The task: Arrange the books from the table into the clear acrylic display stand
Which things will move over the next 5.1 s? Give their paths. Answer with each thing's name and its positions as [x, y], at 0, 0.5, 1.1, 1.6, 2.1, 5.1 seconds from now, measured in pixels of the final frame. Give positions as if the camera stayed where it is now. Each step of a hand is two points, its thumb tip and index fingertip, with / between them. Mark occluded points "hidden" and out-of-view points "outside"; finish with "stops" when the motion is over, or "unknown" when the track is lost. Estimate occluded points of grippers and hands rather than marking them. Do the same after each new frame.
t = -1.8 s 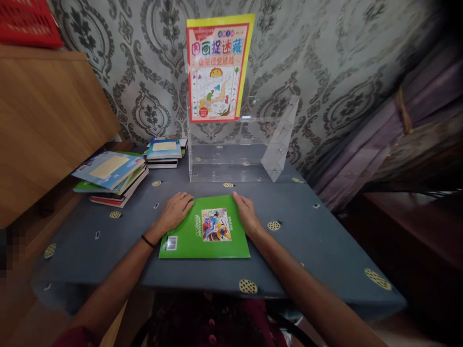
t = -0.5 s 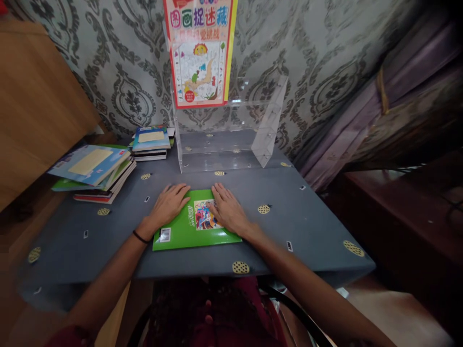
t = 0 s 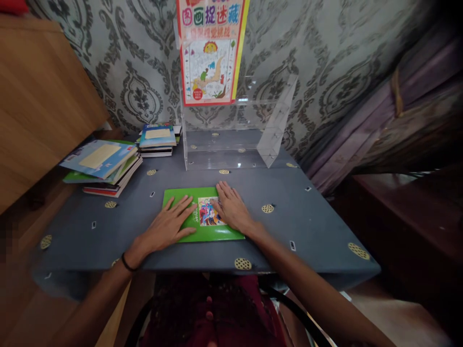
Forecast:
green Journey to the West book: [201, 214] [200, 214] [202, 206] [198, 184] [200, 188] [206, 200]
left hand: [195, 231]/[198, 206] [195, 243]/[200, 221] [190, 227]/[193, 219] [167, 196]/[171, 197] [167, 181]/[171, 187] unknown
right hand: [211, 200]/[213, 184] [210, 200]/[214, 185] [222, 187]/[212, 190] [224, 182]/[220, 175] [217, 184]/[211, 180] [223, 174]/[214, 174]

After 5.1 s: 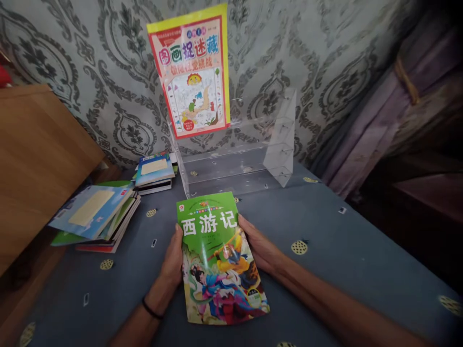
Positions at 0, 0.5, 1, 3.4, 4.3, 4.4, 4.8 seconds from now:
green Journey to the West book: [217, 254] [218, 259] [219, 250] [204, 238] [221, 171] [236, 165] [265, 164]
right hand: [232, 216]/[221, 213] [237, 230]/[224, 218] [233, 219]/[222, 216] [240, 246]/[220, 224] [252, 154]/[248, 164] [267, 144]/[264, 156] [295, 142]/[302, 155]

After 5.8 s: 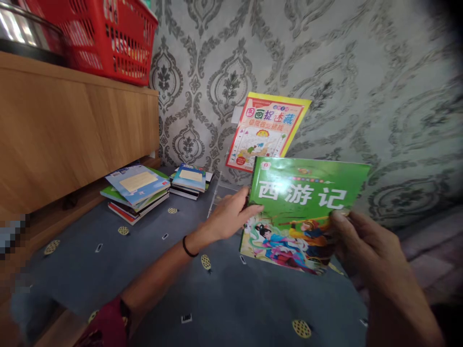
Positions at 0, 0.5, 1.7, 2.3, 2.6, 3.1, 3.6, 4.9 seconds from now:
green Journey to the West book: [297, 216] [306, 156] [277, 143] [278, 140] [273, 140] [266, 146] [262, 161] [256, 161]
right hand: [329, 213]/[329, 229] [343, 166]/[333, 165] [307, 146]/[298, 143] [306, 142]/[298, 141] [302, 141]/[295, 143] [293, 146]/[284, 148] [284, 161]/[280, 164] [275, 169]/[277, 171]

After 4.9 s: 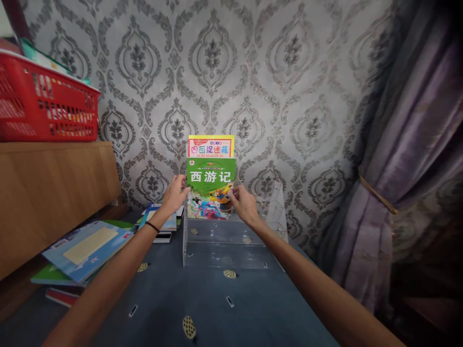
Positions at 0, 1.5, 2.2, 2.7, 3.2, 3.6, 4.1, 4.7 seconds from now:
left hand: [187, 188]/[187, 182] [185, 182]/[185, 183] [187, 182]/[186, 182] [186, 179]/[186, 186] [187, 179]/[185, 187] [185, 183]/[185, 188] [185, 185]/[185, 189] [186, 187]/[186, 192]

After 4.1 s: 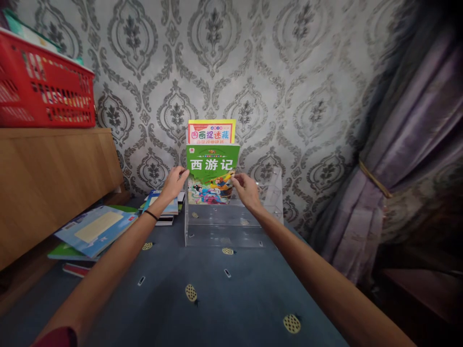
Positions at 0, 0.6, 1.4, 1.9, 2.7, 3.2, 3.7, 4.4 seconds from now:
blue book with cream text panel: [163, 202] [163, 202] [163, 202] [161, 203] [159, 187] [153, 185] [151, 211] [147, 257]
left hand: [186, 171]/[186, 175] [187, 173]/[187, 178] [153, 200]/[153, 199] [169, 217]/[164, 204] [155, 188]/[154, 187] [150, 181]/[148, 182] [153, 214]/[152, 213] [132, 288]/[147, 274]
right hand: [230, 176]/[231, 180] [231, 177]/[230, 181] [220, 232]/[216, 231] [208, 268]/[203, 270] stops

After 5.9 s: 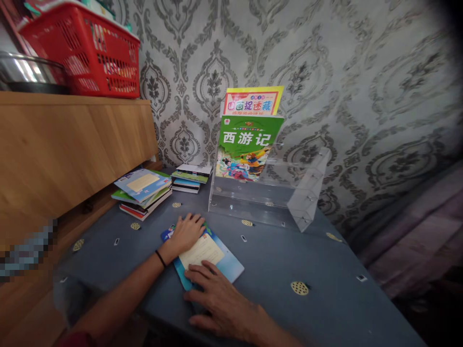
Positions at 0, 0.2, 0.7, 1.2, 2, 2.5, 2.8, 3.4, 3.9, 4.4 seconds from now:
blue book with cream text panel: [201, 255] [206, 256] [209, 255] [209, 258] [209, 259] [210, 257] [210, 258] [209, 257] [210, 257] [207, 255]
left hand: [203, 226]/[204, 222] [199, 227]/[198, 226] [195, 227]/[193, 228] [194, 228]/[191, 229] [195, 236]/[198, 227] [192, 234]/[195, 226] [192, 235]/[197, 228] [184, 251]/[191, 242] [180, 252]/[187, 241] [203, 285]/[214, 272]
right hand: [188, 327]/[182, 301] [204, 312]/[201, 307] [197, 263]/[194, 247] [215, 253]/[220, 235] [231, 253]/[233, 238] [192, 283]/[196, 253] [223, 286]/[227, 256] [226, 284]/[227, 256] [201, 302]/[201, 269] [227, 306]/[226, 273]

